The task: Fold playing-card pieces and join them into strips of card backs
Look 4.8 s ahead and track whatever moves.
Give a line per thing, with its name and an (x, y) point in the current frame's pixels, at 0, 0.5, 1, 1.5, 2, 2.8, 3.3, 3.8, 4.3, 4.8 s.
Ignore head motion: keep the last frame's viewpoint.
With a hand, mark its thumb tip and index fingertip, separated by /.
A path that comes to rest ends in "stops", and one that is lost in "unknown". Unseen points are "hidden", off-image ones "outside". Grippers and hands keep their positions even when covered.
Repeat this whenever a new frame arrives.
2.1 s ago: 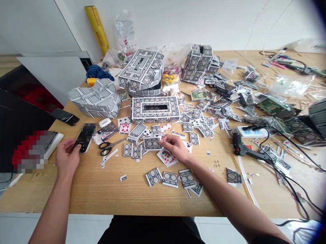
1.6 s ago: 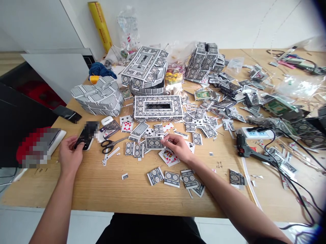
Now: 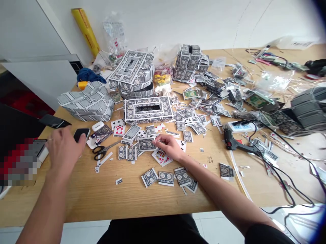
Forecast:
folded card-back piece with a jack of clubs: (147, 144) (157, 138) (160, 134) (156, 133) (156, 136) (157, 134) (156, 136) stops
left hand: (90, 135)/(76, 129) (160, 144)/(162, 127) (150, 136)/(156, 130) (150, 137)/(158, 127) (154, 141)/(158, 130) (154, 140)/(156, 126) (155, 142)/(157, 128) (155, 142)/(158, 129) (156, 143)/(159, 130) (158, 144)/(161, 132)
right hand: (152, 141)/(155, 145) (162, 132)/(163, 136) (162, 136)/(160, 128) (159, 138)/(158, 132) (162, 130)/(160, 135) (163, 129)/(162, 134) (163, 129)/(163, 134) (159, 133)/(159, 133) (157, 139)/(158, 134) (158, 139)/(154, 132)

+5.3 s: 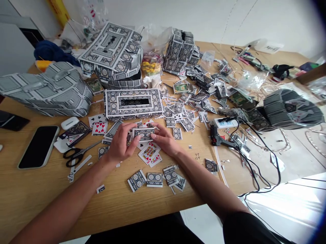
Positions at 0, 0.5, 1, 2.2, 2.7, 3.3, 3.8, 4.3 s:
folded card-back piece with a jack of clubs: (145, 134) (157, 126) (158, 130) (165, 131) (169, 129) (165, 129) (167, 131) (167, 124)
left hand: (138, 137)/(137, 125) (125, 130)/(123, 132) (124, 139)/(125, 134) (129, 139)/(129, 137) (140, 154)/(145, 142) (140, 146)/(138, 140) (142, 141)/(137, 137) (139, 145)/(139, 142)
right hand: (152, 135)/(150, 126) (160, 126)/(152, 119) (158, 125)/(148, 122) (165, 117)/(154, 125) (170, 116)/(159, 122) (166, 121)/(159, 121) (168, 121)/(161, 121) (165, 123)/(164, 120)

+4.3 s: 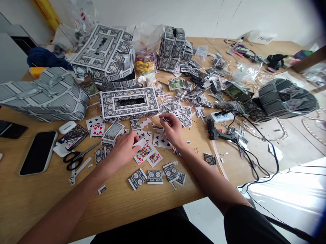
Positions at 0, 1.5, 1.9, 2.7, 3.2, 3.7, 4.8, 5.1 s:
two of clubs card: (142, 138) (94, 130) (94, 130) (96, 135) (100, 136) (94, 136) (91, 133) (86, 136)
ten of spades card: (113, 131) (113, 131) (114, 131) (129, 139) (129, 141) (126, 141) (144, 124) (144, 124)
left hand: (137, 145)/(137, 141) (104, 134)/(99, 133) (104, 134)/(100, 132) (112, 144)/(116, 133) (119, 145)/(119, 145) (111, 141)/(113, 143) (110, 142)/(114, 133) (113, 141)/(114, 133)
right hand: (161, 121)/(160, 118) (123, 142)/(124, 138) (121, 134)/(119, 132) (135, 132)/(138, 130) (132, 136)/(135, 133) (130, 138)/(131, 137) (126, 149)/(124, 141) (121, 146)/(122, 135)

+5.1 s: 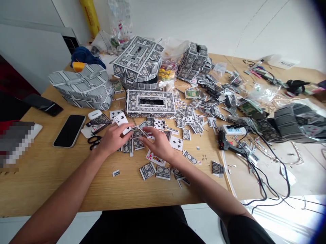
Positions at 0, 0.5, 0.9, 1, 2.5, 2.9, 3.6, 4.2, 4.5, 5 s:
two of clubs card: (121, 121) (136, 125) (146, 123) (145, 124) (142, 122) (142, 122) (145, 124) (150, 126) (150, 123) (152, 126)
small folded card-back piece: (138, 133) (148, 138) (153, 134) (153, 134) (152, 134) (151, 134) (152, 136) (154, 132) (153, 130) (153, 128)
left hand: (133, 132)/(134, 125) (140, 129)/(145, 122) (151, 125)/(147, 112) (150, 124)/(146, 113) (146, 122)/(140, 131) (148, 123)/(142, 132) (150, 126)/(144, 134) (150, 128)/(153, 127) (149, 126)/(147, 131) (151, 130)/(152, 127)
right hand: (140, 138)/(141, 129) (151, 134)/(152, 131) (154, 135)/(157, 132) (154, 135)/(156, 132) (149, 135)/(150, 134) (149, 136)/(150, 134) (151, 134)/(153, 137) (156, 129)/(154, 127) (155, 134)/(154, 124) (158, 129)/(157, 126)

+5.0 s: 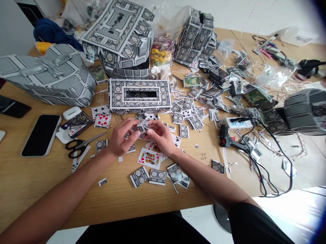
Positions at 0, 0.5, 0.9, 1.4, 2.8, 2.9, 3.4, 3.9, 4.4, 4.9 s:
two of clubs card: (142, 126) (141, 120) (141, 120) (139, 124) (135, 132) (135, 132) (135, 131) (135, 129) (137, 131) (140, 131)
small folded card-back piece: (143, 129) (142, 127) (142, 127) (139, 131) (140, 134) (140, 133) (141, 133) (140, 135) (141, 137) (142, 139)
left hand: (140, 132)/(142, 127) (142, 130)/(136, 135) (144, 132)/(138, 130) (138, 122)/(135, 124) (137, 134)/(136, 131) (137, 133)/(136, 131) (135, 133)/(133, 131) (138, 131)/(135, 125) (140, 135)/(138, 131) (143, 136)/(139, 136)
right hand: (147, 131)/(148, 125) (146, 128)/(147, 130) (145, 128)/(147, 130) (141, 136)/(145, 138) (142, 133)/(142, 128) (142, 133)/(145, 128) (142, 133)/(146, 129) (139, 140)/(143, 134) (142, 134)/(143, 132) (143, 136)/(145, 130)

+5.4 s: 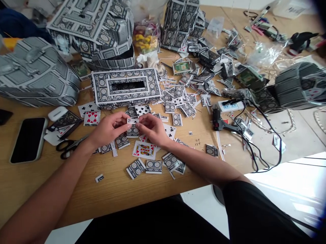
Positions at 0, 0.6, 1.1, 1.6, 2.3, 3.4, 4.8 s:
left hand: (134, 126)/(131, 122) (132, 125)/(132, 121) (133, 127)/(132, 123) (132, 126)/(132, 127) (133, 125)/(132, 127) (131, 123)/(127, 129) (132, 122)/(132, 125)
right hand: (135, 125)/(139, 123) (135, 127)/(137, 122) (135, 126)/(137, 123) (138, 125)/(136, 126) (133, 129)/(137, 122) (131, 132)/(132, 117) (136, 130)/(132, 118)

